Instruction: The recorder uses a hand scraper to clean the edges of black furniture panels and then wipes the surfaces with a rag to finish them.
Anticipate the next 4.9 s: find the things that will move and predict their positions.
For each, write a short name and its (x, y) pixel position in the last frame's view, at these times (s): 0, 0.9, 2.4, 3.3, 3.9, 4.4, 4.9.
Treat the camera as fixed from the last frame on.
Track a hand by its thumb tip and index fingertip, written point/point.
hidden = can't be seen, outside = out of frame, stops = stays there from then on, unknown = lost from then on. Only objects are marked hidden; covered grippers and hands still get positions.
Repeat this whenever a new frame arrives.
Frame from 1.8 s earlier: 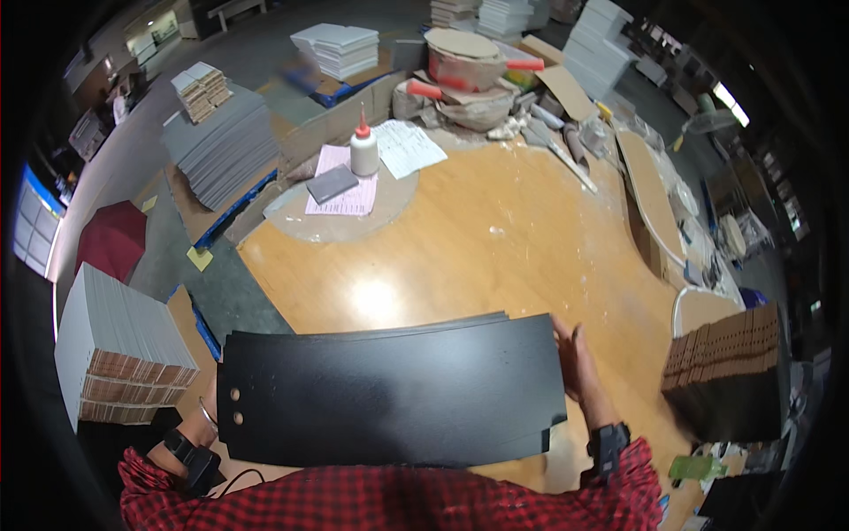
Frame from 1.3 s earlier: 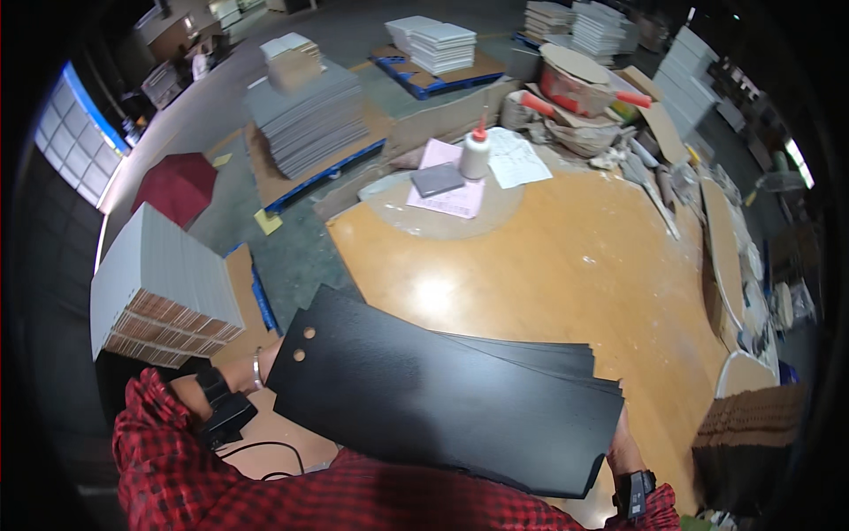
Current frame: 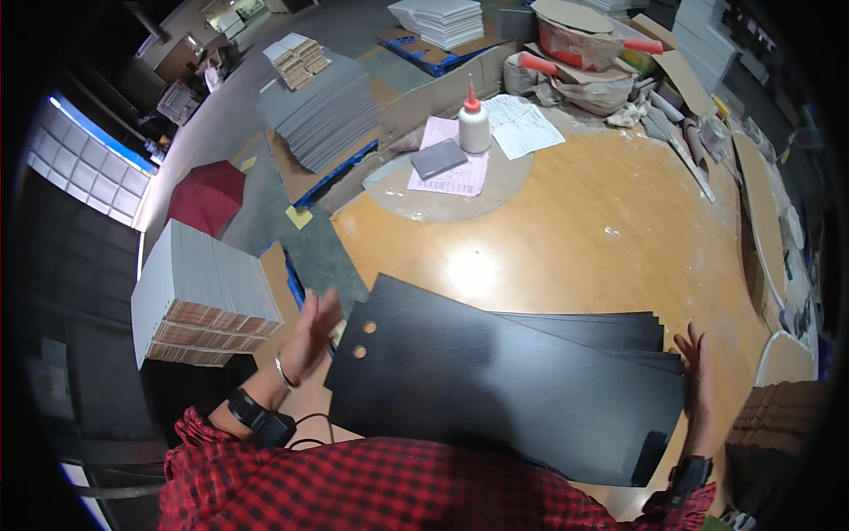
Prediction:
stack of black panels: (504, 388) (510, 389) (511, 390) (513, 402) (503, 403) (524, 366) (538, 366)
left hand: (318, 294)/(346, 290) (366, 337)/(385, 304) (368, 315)/(376, 288) (309, 337)/(357, 344) (339, 354)/(379, 364) (351, 293)/(389, 302) (360, 305)/(400, 312)
right hand: (702, 337)/(684, 329) (663, 346)/(659, 343) (684, 343)/(674, 328) (675, 374)/(630, 367) (665, 371)/(633, 379) (687, 373)/(667, 370) (681, 399)/(679, 383)

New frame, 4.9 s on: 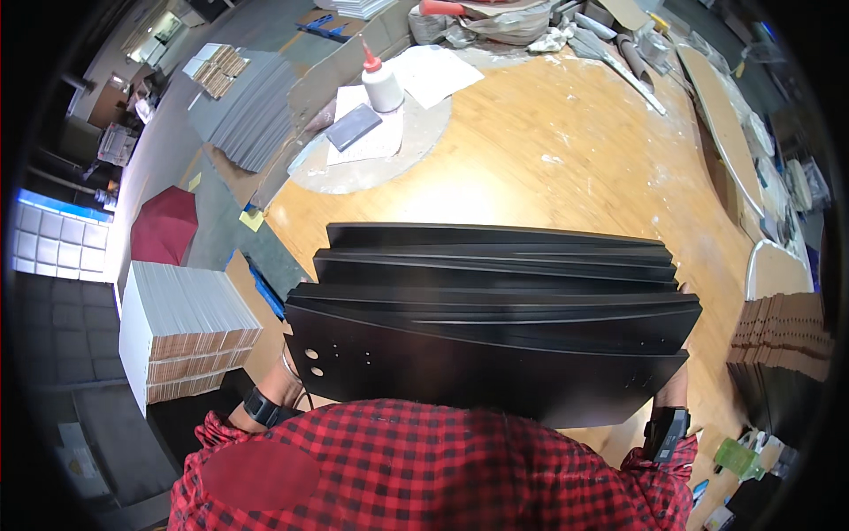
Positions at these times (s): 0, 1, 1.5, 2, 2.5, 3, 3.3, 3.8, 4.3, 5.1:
stack of black panels: (494, 319) (524, 315) (490, 262) (524, 297) (521, 299) (514, 297) (519, 301) (511, 301) (518, 305) (506, 303)
left hand: (296, 296)/(336, 293) (311, 233)/(340, 233) (315, 214)/(344, 216) (317, 223)/(345, 219) (316, 228)/(342, 219) (325, 227)/(346, 219) (322, 229)/(344, 220) (329, 232)/(351, 222) (331, 232)/(355, 229) (337, 231)/(355, 218)
right hand: (666, 326)/(661, 309) (684, 323)/(653, 306) (600, 386)/(643, 366) (565, 384)/(591, 372) (568, 377)/(572, 382) (570, 376)/(573, 382) (569, 375)/(571, 380) (567, 375)/(571, 381) (566, 375)/(577, 376) (503, 370)/(525, 349)

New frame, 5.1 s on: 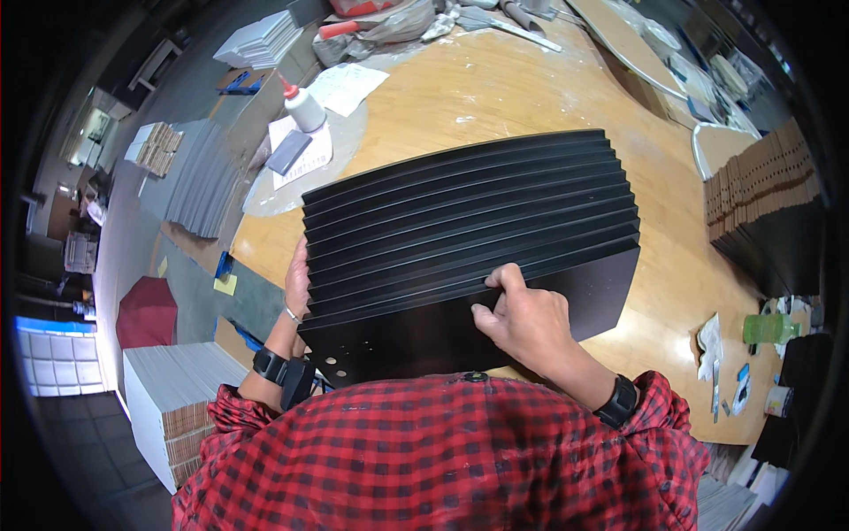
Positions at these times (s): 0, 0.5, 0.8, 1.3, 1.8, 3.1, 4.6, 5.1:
stack of black panels: (467, 252) (466, 257) (462, 257) (463, 257) (462, 257) (459, 254) (514, 313) (495, 315)
left hand: (299, 245)/(312, 230) (307, 238)/(317, 226) (307, 236)/(318, 225) (309, 235)/(320, 224) (307, 236)/(320, 225) (305, 239)/(314, 226) (282, 331)/(305, 308) (283, 339)/(305, 313)
right hand: (482, 306)/(496, 280) (487, 305)/(501, 283) (487, 304)/(501, 283) (487, 303)/(501, 282) (487, 305)/(500, 281) (531, 289)/(532, 271) (660, 231)/(623, 213) (654, 265)/(645, 230)

